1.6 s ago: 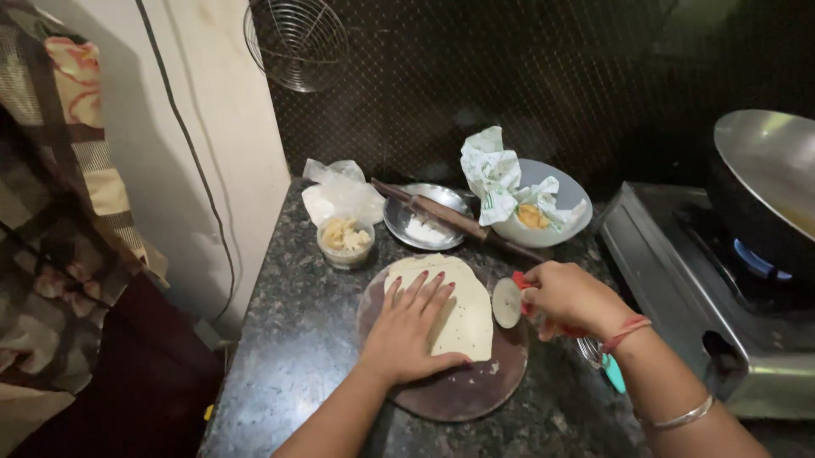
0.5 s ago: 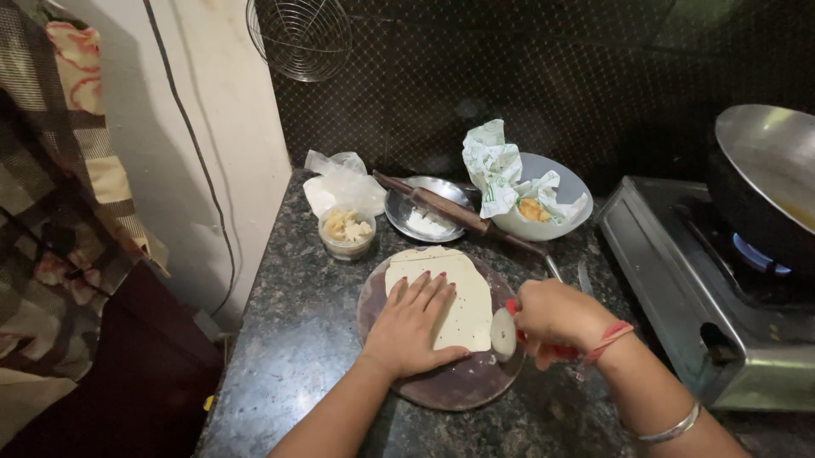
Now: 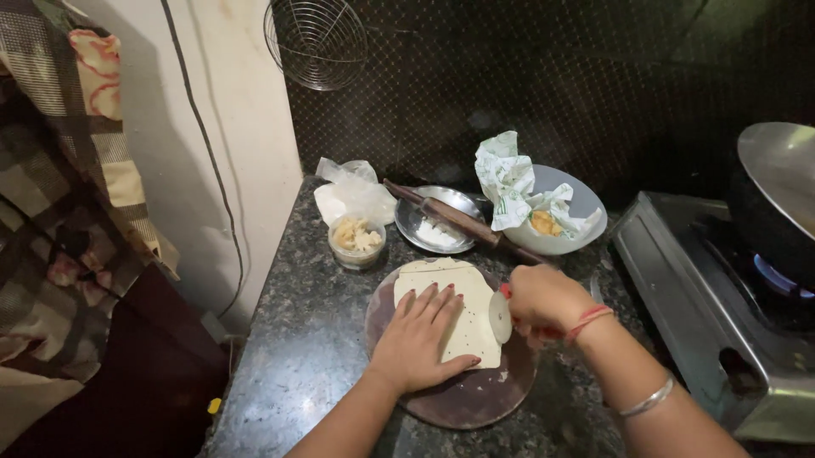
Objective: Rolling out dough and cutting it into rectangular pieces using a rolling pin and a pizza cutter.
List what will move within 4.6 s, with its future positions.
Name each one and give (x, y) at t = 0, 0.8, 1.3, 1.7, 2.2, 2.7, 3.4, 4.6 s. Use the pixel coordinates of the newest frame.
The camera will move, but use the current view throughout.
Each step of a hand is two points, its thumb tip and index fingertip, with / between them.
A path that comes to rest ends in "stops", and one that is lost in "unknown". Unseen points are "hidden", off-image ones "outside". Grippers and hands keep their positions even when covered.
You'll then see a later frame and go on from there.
red-handled pizza cutter: (507, 309) (486, 260) (487, 240) (442, 326) (421, 346) (406, 301) (409, 250) hidden
left hand: (474, 361)/(454, 297) (476, 353)/(453, 293) (428, 285)/(402, 253) (385, 270)/(382, 253) (367, 276)/(380, 260) (368, 277)/(381, 263) (376, 276)/(386, 263) (396, 283)/(393, 281)
right hand: (521, 311)/(521, 325) (496, 259)/(503, 269) (499, 246)/(498, 257) (459, 314)/(438, 291) (440, 339)/(424, 334) (414, 292)/(422, 295) (425, 255)/(411, 234) (505, 292)/(509, 273)

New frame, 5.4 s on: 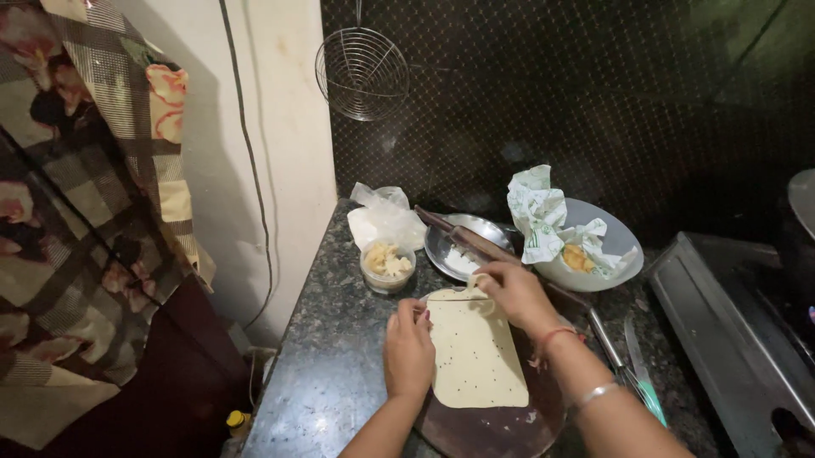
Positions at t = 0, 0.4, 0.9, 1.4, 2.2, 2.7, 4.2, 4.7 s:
bunch of dough trimmings: (469, 288) (443, 297) (474, 268) (487, 291) (460, 311) hidden (392, 254) (392, 254)
left hand: (423, 314)/(419, 309) (422, 317)/(417, 308) (423, 318)/(418, 310) (477, 267)/(478, 257) (444, 275)/(478, 284) (380, 215)/(396, 231) (502, 404)/(468, 323) (504, 406)/(469, 325)
right hand: (481, 283)/(480, 274) (451, 295)/(452, 288) (487, 259)/(481, 262) (492, 289)/(483, 284) (487, 295)/(478, 286) (493, 288)/(489, 281) (583, 363)/(594, 337) (588, 346)/(582, 332)

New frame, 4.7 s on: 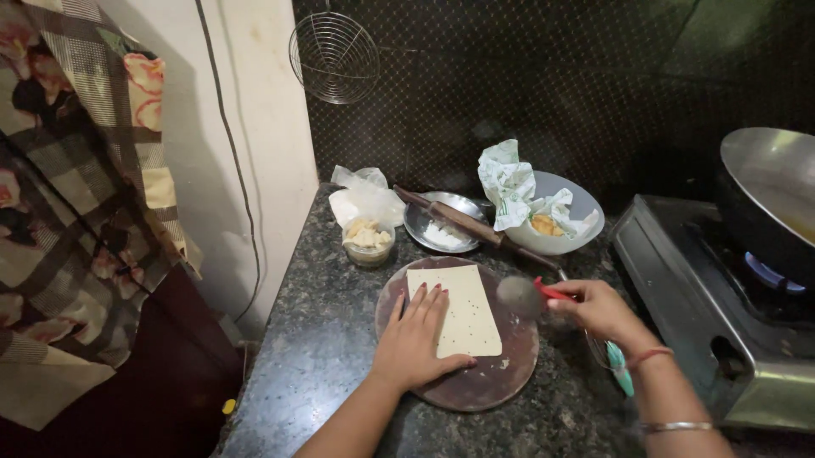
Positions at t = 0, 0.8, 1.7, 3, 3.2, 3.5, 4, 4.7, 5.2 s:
red-handled pizza cutter: (540, 295) (529, 331) (435, 330) (536, 301) stops
thin dough strip: hidden hidden (448, 352) (448, 352) (452, 352) (453, 350) (443, 351) (449, 340) (522, 269)
left hand: (473, 362)/(439, 291) (468, 333)/(435, 284) (349, 271)/(379, 264) (380, 270)/(394, 267) (381, 269)/(395, 268) (405, 281)/(403, 272) (408, 286)/(406, 275) (409, 288)/(406, 276) (414, 291)/(414, 283)
right hand: (551, 306)/(547, 295) (544, 336)/(535, 325) (448, 339)/(445, 323) (485, 351)/(501, 355) (491, 345)/(499, 343) (487, 325)/(481, 320) (465, 359)/(461, 344) (463, 347)/(462, 343) (535, 251)/(524, 243)

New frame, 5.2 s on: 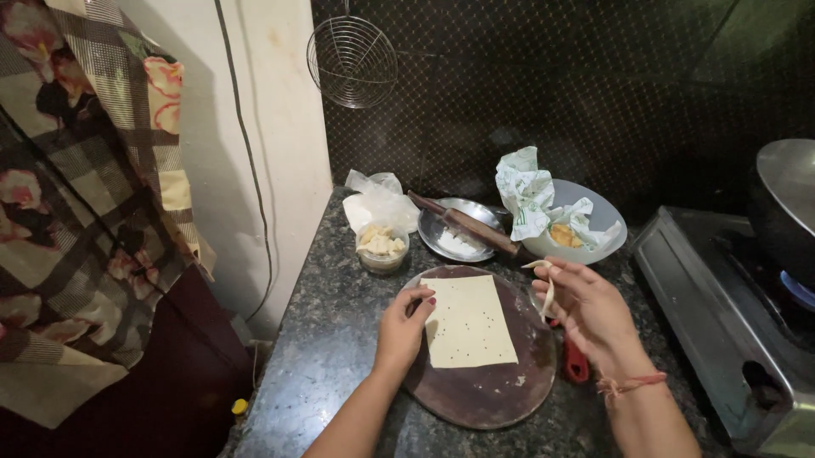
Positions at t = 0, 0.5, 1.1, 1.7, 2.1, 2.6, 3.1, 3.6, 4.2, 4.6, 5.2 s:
teal-handled knife: (631, 353) (631, 353) (631, 353) (631, 353) (623, 325) (641, 358) (539, 306) (508, 315) stops
thin dough strip: (548, 286) (491, 293) hidden hidden hidden hidden hidden hidden hidden hidden hidden
left hand: (431, 304)/(431, 295) (478, 276)/(489, 279) (415, 259)/(393, 231) (507, 369)/(472, 300) (529, 367)/(492, 304) (528, 356)/(490, 304) (500, 322)/(465, 291) (490, 322)/(457, 291) (479, 319)/(458, 295) stops
right hand: (560, 267)/(548, 258) (491, 277)/(487, 266) (534, 309)/(532, 297) (563, 335)/(580, 314) (625, 320)/(630, 312) (644, 334)/(648, 336) (543, 320)/(545, 293) (512, 334)/(510, 304) (510, 328)/(508, 301) stops

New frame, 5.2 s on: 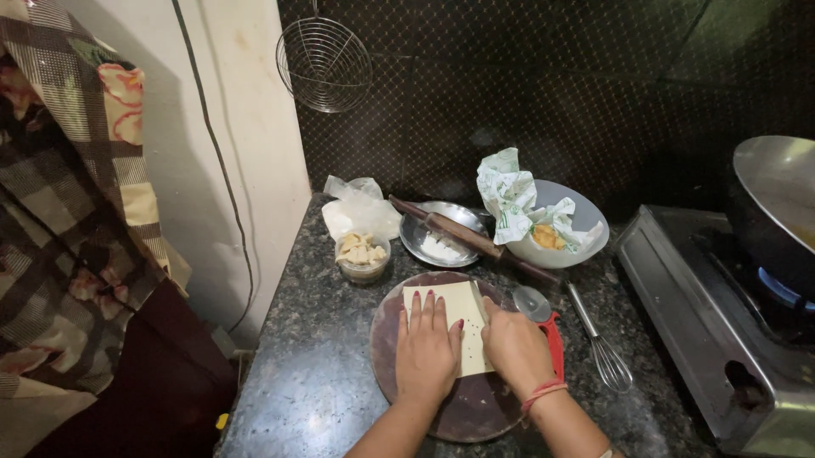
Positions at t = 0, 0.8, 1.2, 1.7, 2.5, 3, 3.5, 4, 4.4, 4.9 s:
teal-handled knife: (484, 314) (482, 314) (481, 311) (484, 319) (489, 331) (491, 343) (494, 347) (500, 369) (528, 397) (554, 373)
left hand: (459, 324)/(438, 298) (461, 324)/(438, 300) (459, 324)/(438, 300) (472, 333)/(442, 299) (487, 367)/(474, 315) (488, 369)/(474, 315) (485, 372)/(473, 314) (489, 368)/(471, 312) (488, 368)/(473, 313) (487, 374)/(474, 316)
right hand: (490, 327)/(487, 298) (489, 328)/(486, 300) (488, 323)/(486, 298) (492, 344)/(490, 315) (492, 369)/(493, 333) (493, 381)/(496, 342) (495, 385)/(498, 346) (509, 410)/(505, 364) (531, 407)/(519, 382) (534, 355)/(521, 328)

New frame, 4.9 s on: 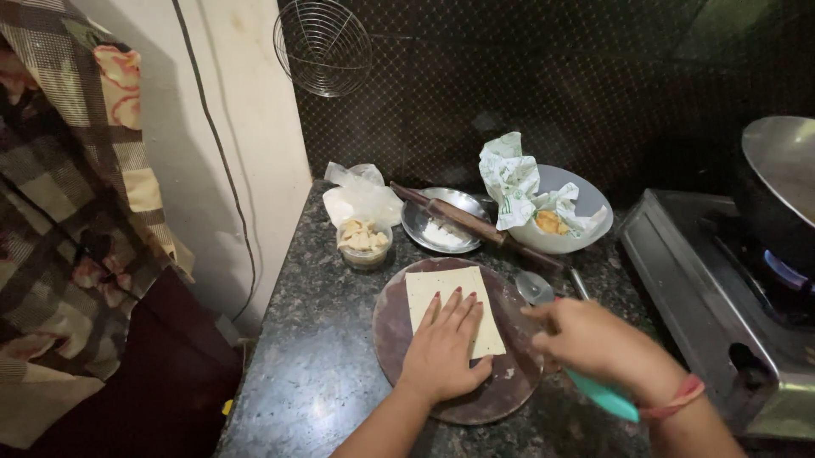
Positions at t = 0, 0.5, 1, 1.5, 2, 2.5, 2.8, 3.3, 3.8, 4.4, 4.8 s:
teal-handled knife: (555, 359) (528, 390) (529, 388) (558, 368) (492, 306) (488, 302) (487, 300) (492, 315) (496, 330) (497, 348) (495, 356)
left hand: (488, 361)/(476, 303) (487, 354)/(473, 303) (489, 355)/(473, 301) (484, 343)/(467, 298) (474, 331)/(454, 295) stops
right hand: (535, 341)/(522, 314) (534, 398)/(526, 389) (537, 403)/(516, 365) (536, 366)/(519, 324) (502, 320)/(494, 294) (496, 312)/(486, 294) (492, 308)/(484, 298) (501, 329)/(489, 315) (506, 342)/(499, 326) (507, 384)/(493, 343) (505, 407)/(500, 357)

